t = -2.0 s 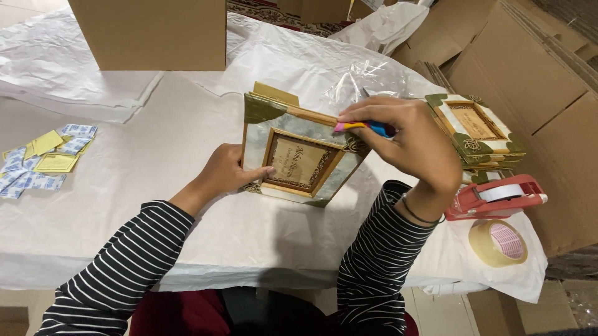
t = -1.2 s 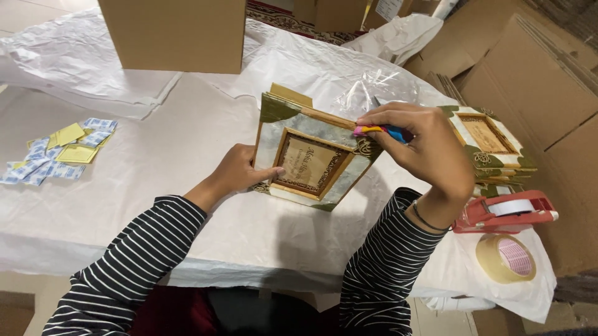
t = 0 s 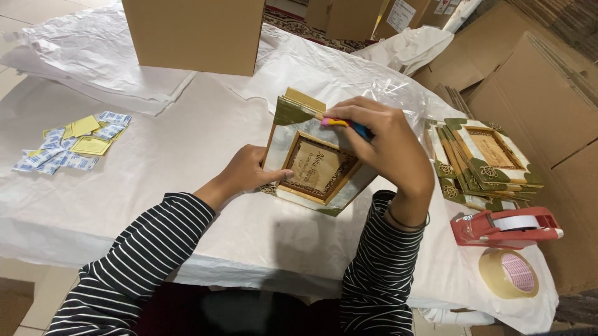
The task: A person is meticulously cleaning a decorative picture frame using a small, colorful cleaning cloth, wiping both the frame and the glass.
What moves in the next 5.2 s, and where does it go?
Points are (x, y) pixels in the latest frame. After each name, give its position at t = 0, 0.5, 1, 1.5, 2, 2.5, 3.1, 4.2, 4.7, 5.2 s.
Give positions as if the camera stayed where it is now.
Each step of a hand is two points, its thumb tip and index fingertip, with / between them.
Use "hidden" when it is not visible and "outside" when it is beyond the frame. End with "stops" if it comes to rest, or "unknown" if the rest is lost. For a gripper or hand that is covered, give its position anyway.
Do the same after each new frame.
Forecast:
small colorful cleaning cloth: (348, 125) (393, 142) (394, 140) (356, 129) (328, 119) (393, 138) (415, 146) (302, 113) (325, 118) (384, 138)
right hand: (339, 127)/(326, 118) (383, 143)/(369, 136) (385, 142)/(375, 136) (348, 130)/(336, 125) (321, 121)/(306, 113) (383, 140)/(368, 132) (401, 143)/(391, 136) (298, 113)/(281, 98) (319, 122)/(300, 107) (365, 146)/(358, 128)

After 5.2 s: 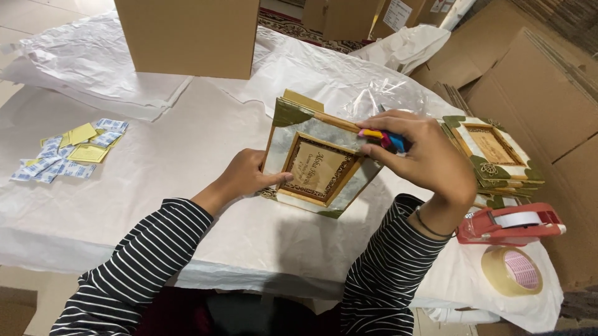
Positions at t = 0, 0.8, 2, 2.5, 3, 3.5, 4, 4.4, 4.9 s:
green and white decorative picture frame: (319, 164) (332, 168) (305, 155) (313, 148) (318, 180) (325, 188) stops
small colorful cleaning cloth: (383, 139) (405, 126) (344, 95) (328, 93) (301, 125) (311, 125) (298, 141) (294, 146) (368, 168)
left hand: (295, 178)/(278, 175) (316, 184)/(312, 189) (262, 150)/(247, 147) (266, 161)/(252, 161) (286, 196)/(286, 186) (291, 200)/(288, 194) stops
right hand: (364, 148)/(356, 130) (376, 130)/(379, 106) (346, 110)/(334, 86) (331, 105)/(322, 80) (311, 132)/(291, 113) (312, 137)/(302, 118) (306, 131)/(297, 134) (297, 139)/(287, 132) (370, 169)/(364, 158)

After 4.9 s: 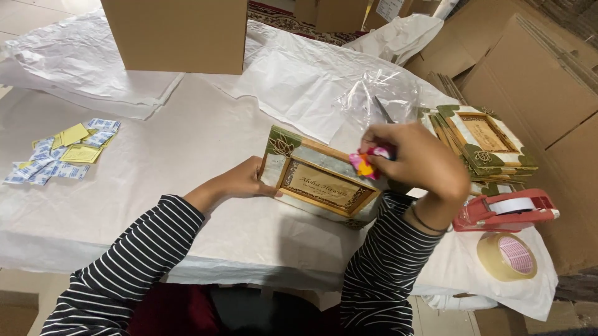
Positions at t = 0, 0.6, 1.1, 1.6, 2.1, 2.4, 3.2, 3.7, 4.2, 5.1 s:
green and white decorative picture frame: (326, 183) (321, 169) (317, 166) (316, 164) (314, 165) (315, 164) stops
small colorful cleaning cloth: (368, 161) (392, 152) (352, 133) (286, 129) (352, 146) (387, 146) (301, 126) (271, 127) (289, 128) hidden
left hand: (290, 197)/(287, 190) (278, 183)/(289, 166) (286, 182)/(289, 170) (286, 183)/(291, 167) (288, 184)/(293, 164) (287, 183)/(292, 165) (285, 182)/(288, 166) (286, 182)/(289, 167) (288, 182)/(291, 168) (291, 184)/(292, 170)
right hand: (370, 163)/(364, 152) (398, 148)/(385, 144) (351, 138)/(343, 133) (291, 126)/(279, 112) (347, 146)/(338, 139) (385, 147)/(376, 136) (299, 123)/(292, 110) (274, 122)/(271, 110) (269, 130)/(287, 109) (309, 129)/(315, 128)

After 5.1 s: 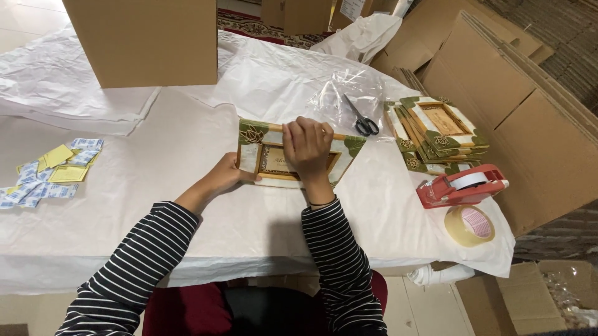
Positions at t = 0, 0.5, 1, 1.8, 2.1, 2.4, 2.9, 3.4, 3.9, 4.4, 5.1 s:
green and white decorative picture frame: (295, 158) (291, 158) (293, 165) (298, 167) (292, 168) (287, 169) (295, 170) stops
small colorful cleaning cloth: hidden hidden (286, 137) (252, 145) (282, 143) (294, 146) (276, 145) (332, 152) (278, 152) (321, 152) (304, 149)
left hand: (271, 180)/(271, 167) (269, 180)/(269, 166) (266, 184)/(265, 170) (267, 186)/(266, 176) (268, 190)/(269, 177) (266, 190)/(263, 177) (257, 192)/(251, 185) stops
right hand: (283, 127)/(288, 125) (318, 128)/(318, 124) (282, 140)/(285, 147) (245, 148)/(250, 130) (281, 143)/(286, 129) (291, 154)/(300, 134) (263, 161)/(280, 137) (333, 153)/(340, 142) (279, 160)/(281, 141) (319, 157)/(324, 143) (303, 154)/(304, 141)

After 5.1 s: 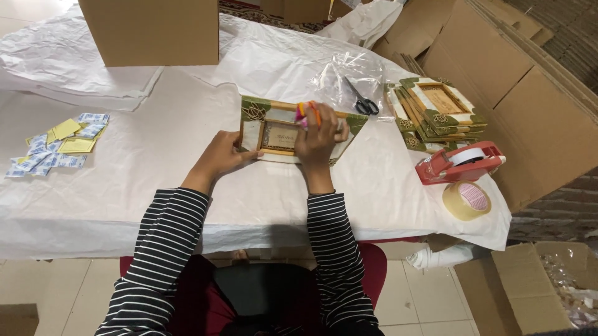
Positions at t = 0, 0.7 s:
small colorful cleaning cloth: (306, 114) (289, 116)
right hand: (305, 119)/(305, 105) (291, 123)/(294, 104)

